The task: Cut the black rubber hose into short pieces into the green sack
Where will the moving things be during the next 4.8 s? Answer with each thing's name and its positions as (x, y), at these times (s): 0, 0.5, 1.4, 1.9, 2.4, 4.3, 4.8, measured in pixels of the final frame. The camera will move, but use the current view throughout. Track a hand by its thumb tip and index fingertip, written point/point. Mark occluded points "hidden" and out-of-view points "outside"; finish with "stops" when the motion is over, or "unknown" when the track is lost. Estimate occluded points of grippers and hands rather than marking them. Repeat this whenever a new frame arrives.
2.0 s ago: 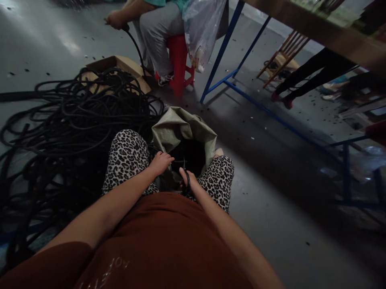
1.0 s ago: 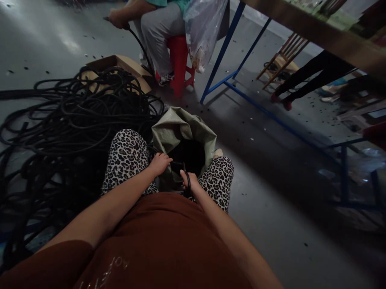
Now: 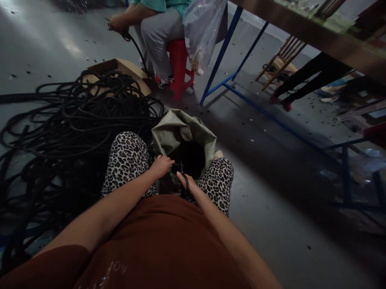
long black rubber hose: (176, 165) (176, 164) (173, 162) (150, 119) (179, 158) (170, 161) (168, 158)
left hand: (171, 165)/(174, 163) (172, 166)/(175, 164) (167, 161)/(170, 161) (146, 125)/(153, 120) (173, 159)/(177, 157) (169, 155)/(167, 155) (171, 155)/(170, 157)

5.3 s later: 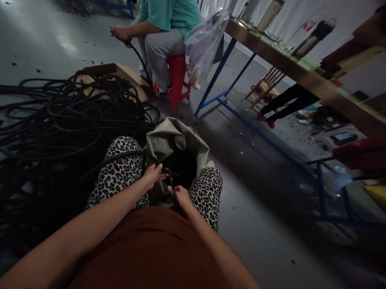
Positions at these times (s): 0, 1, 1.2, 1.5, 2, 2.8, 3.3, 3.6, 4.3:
left hand: (164, 163)/(162, 165) (157, 157)/(157, 160) (159, 159)/(159, 162) (161, 161)/(161, 164) (161, 162)/(162, 165) (165, 166)/(163, 168) (163, 165)/(162, 167) (162, 163)/(161, 165) (165, 166)/(164, 168)

